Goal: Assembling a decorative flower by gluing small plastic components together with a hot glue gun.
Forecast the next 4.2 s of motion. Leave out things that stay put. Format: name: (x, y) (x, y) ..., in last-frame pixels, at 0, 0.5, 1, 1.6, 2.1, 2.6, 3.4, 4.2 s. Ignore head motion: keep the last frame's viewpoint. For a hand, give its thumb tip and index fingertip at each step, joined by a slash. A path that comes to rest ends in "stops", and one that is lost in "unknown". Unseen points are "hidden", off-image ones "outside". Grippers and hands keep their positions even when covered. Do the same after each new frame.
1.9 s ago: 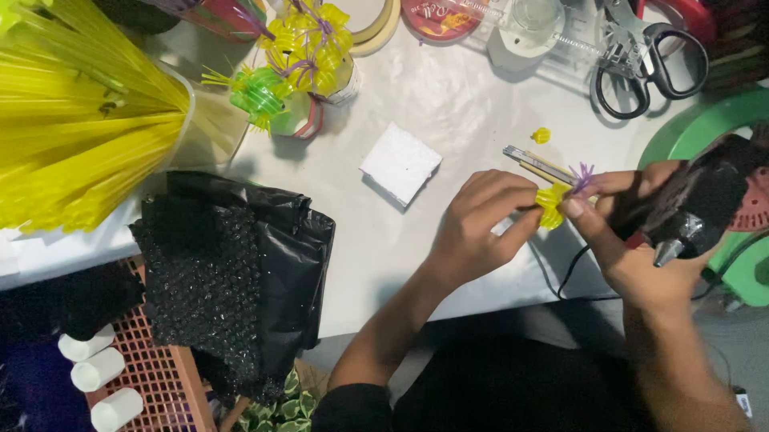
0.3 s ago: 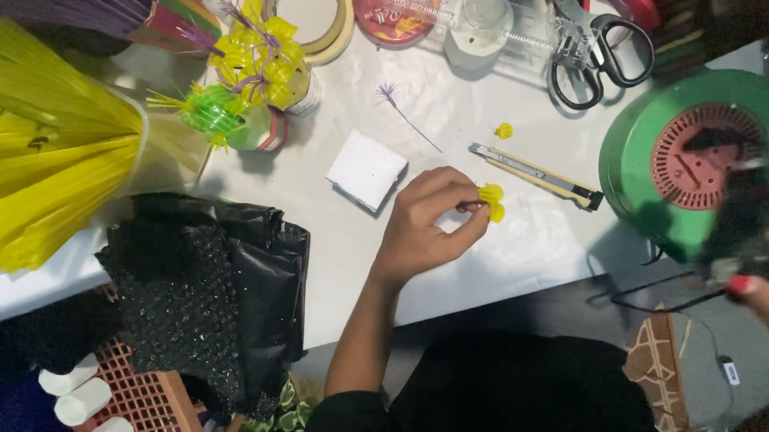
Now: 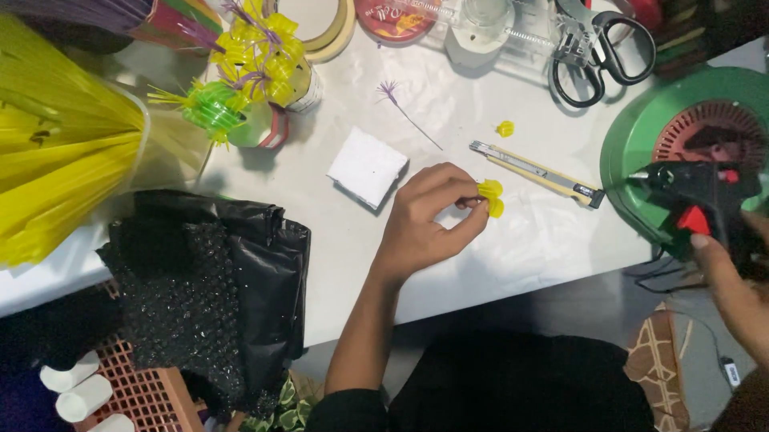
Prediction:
black hot glue gun with red trigger: (709, 192) (656, 159) stops
yellow plastic flower head: (490, 198) (461, 174) (461, 196) (481, 206) (480, 206) (481, 211) (483, 209) (484, 195)
small yellow plastic petal: (506, 128) (506, 128) (520, 156) (541, 198) (502, 210) (485, 206) hidden hidden
left hand: (482, 199)/(481, 201) (454, 183)/(452, 171) (448, 205)/(457, 188) (456, 211)/(472, 195) (459, 212)/(469, 200) (477, 221)/(477, 208) (473, 217)/(472, 208) (472, 199)/(469, 192)
right hand: (695, 237)/(732, 205) (658, 204)/(666, 184) (512, 137)/(515, 131) (542, 211)/(552, 189) (534, 243)/(507, 207) (539, 253)/(491, 214) (510, 251)/(496, 219) (509, 192)/(504, 184)

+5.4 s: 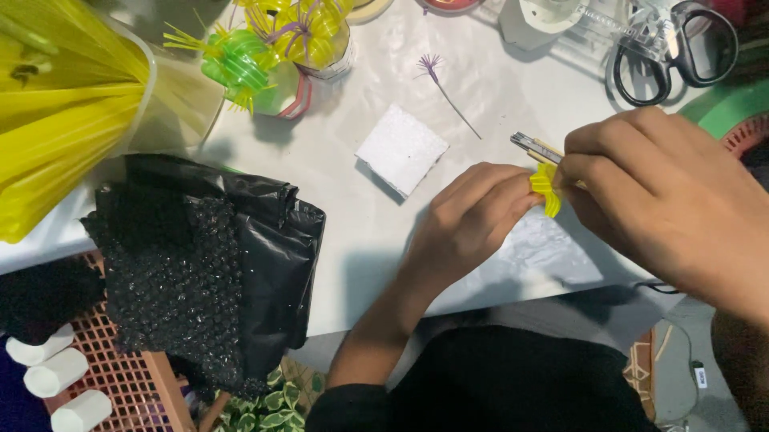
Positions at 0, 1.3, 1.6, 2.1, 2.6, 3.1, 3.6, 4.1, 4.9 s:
left hand: (533, 194)/(532, 182) (530, 190)/(533, 180) (528, 189)/(531, 180) (524, 189)/(522, 183) (521, 188)/(525, 183) (517, 191)/(514, 194) (539, 216)/(566, 193) (539, 204)/(552, 181) (532, 202)/(548, 185)
right hand: (563, 181)/(571, 167) (564, 186)/(563, 171) (569, 191)/(561, 173) (594, 194)/(549, 169) (577, 183)/(549, 175) (547, 201)/(576, 172) (551, 203)/(569, 171) (543, 212)/(573, 170) (543, 213)/(576, 167)

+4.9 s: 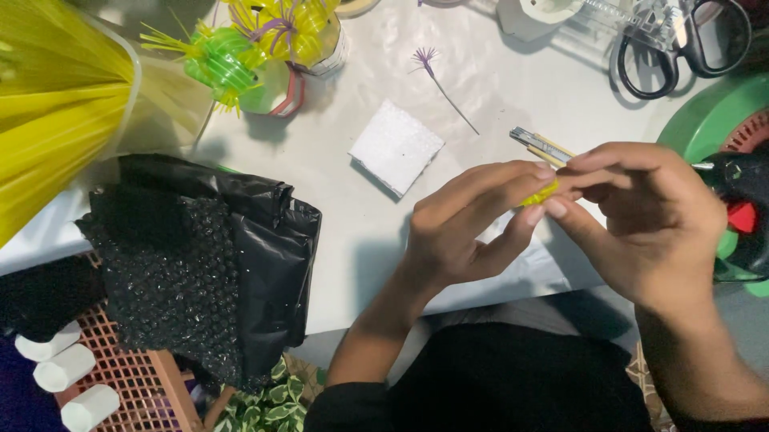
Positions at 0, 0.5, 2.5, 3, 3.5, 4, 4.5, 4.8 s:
black hot glue gun with red trigger: (743, 182) (743, 182) (747, 207) (704, 193) (692, 194) (720, 192) (707, 193) (700, 197)
yellow plastic flower head: (538, 193) (531, 184) (537, 207) (541, 206) (540, 204) (542, 212) (542, 196) (528, 215)
left hand: (531, 202)/(547, 184) (527, 207)/(549, 195) (532, 217)/(553, 212) (539, 214)/(554, 200) (540, 211)/(552, 200) (554, 239)/(548, 213) (531, 204)/(551, 203) (536, 206)/(547, 199)
right hand: (543, 212)/(578, 165) (550, 206)/(584, 161) (698, 270)/(708, 237) (661, 239)/(720, 169) (660, 241)/(736, 181) (673, 241)/(738, 177) (661, 238)/(723, 180) (657, 243)/(708, 214)

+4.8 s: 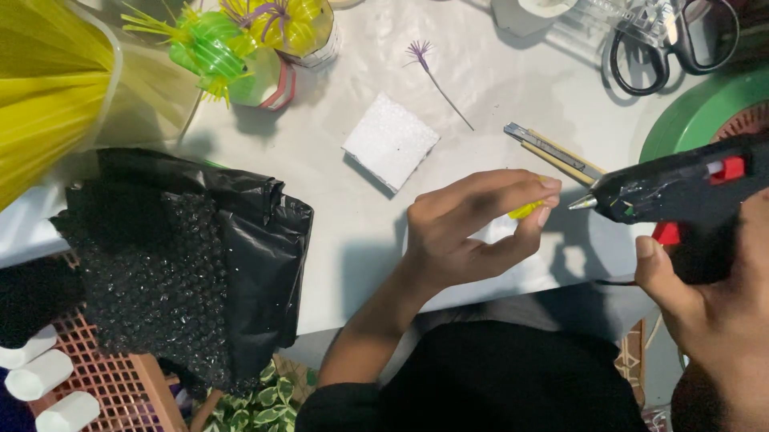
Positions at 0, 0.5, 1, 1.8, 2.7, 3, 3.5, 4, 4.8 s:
black hot glue gun with red trigger: (693, 190) (681, 182) (667, 182) (664, 183) (663, 183) (664, 181) (670, 180) (691, 180) (683, 180)
right hand: (650, 236)/(699, 207) (648, 226)/(703, 186) (650, 223)/(720, 170) (655, 225)/(709, 179) (655, 224)/(697, 182) (656, 223)/(696, 184) (652, 222)/(690, 184) (648, 226)/(710, 190) (636, 230)/(720, 182)

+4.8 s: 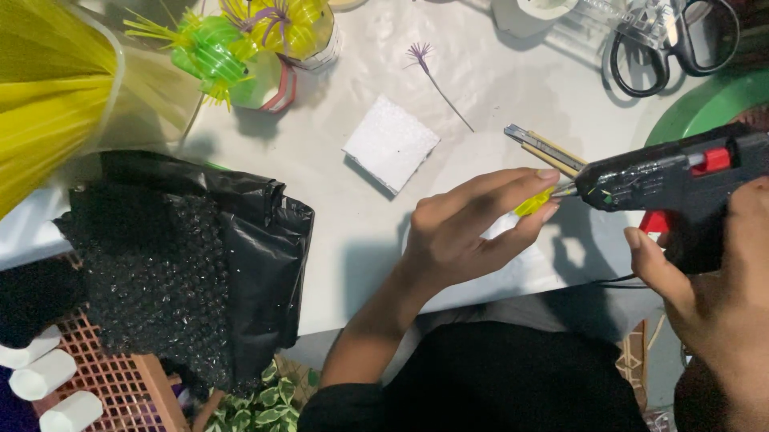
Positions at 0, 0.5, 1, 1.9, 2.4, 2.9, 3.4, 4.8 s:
black hot glue gun with red trigger: (680, 180) (729, 180) (762, 224) (759, 188) stops
yellow plastic flower head: (533, 202) (534, 200) (535, 199) (538, 211) (547, 217) (563, 217) (556, 220) (557, 194)
left hand: (549, 202)/(546, 180) (548, 199)/(547, 180) (552, 194)/(552, 176) (556, 208)/(557, 188) (573, 226)/(565, 200) (576, 239)/(575, 204) (547, 236)/(576, 200) (531, 197)/(542, 188)
right hand: (637, 230)/(722, 182) (684, 232)/(699, 217) (703, 276)/(707, 284) (725, 221)/(759, 177) unknown

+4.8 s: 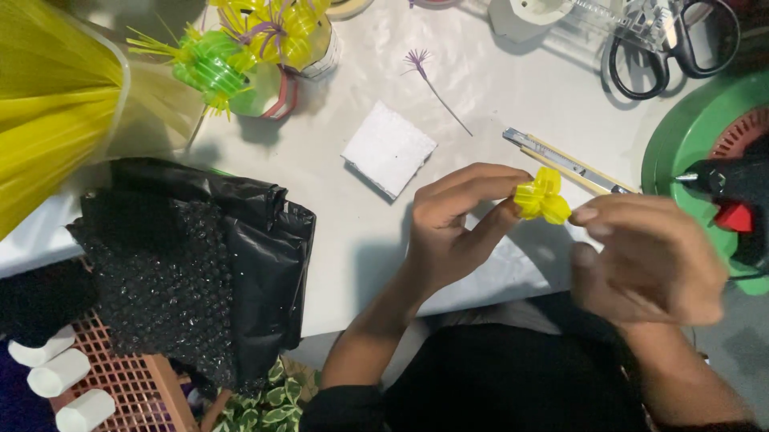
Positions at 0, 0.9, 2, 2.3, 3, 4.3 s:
yellow plastic flower head: (542, 197) (553, 173) (541, 179) (541, 180) (546, 174) (548, 176)
left hand: (516, 200)/(528, 191) (533, 193)/(532, 187) (523, 193)/(535, 197) (525, 194)/(536, 197) (525, 190)/(525, 183) (528, 190)/(492, 175)
right hand: (584, 228)/(592, 223) (566, 182)/(573, 191) (547, 192)/(567, 164) (547, 192)/(562, 169) (549, 186)/(568, 165) (546, 187)/(568, 163)

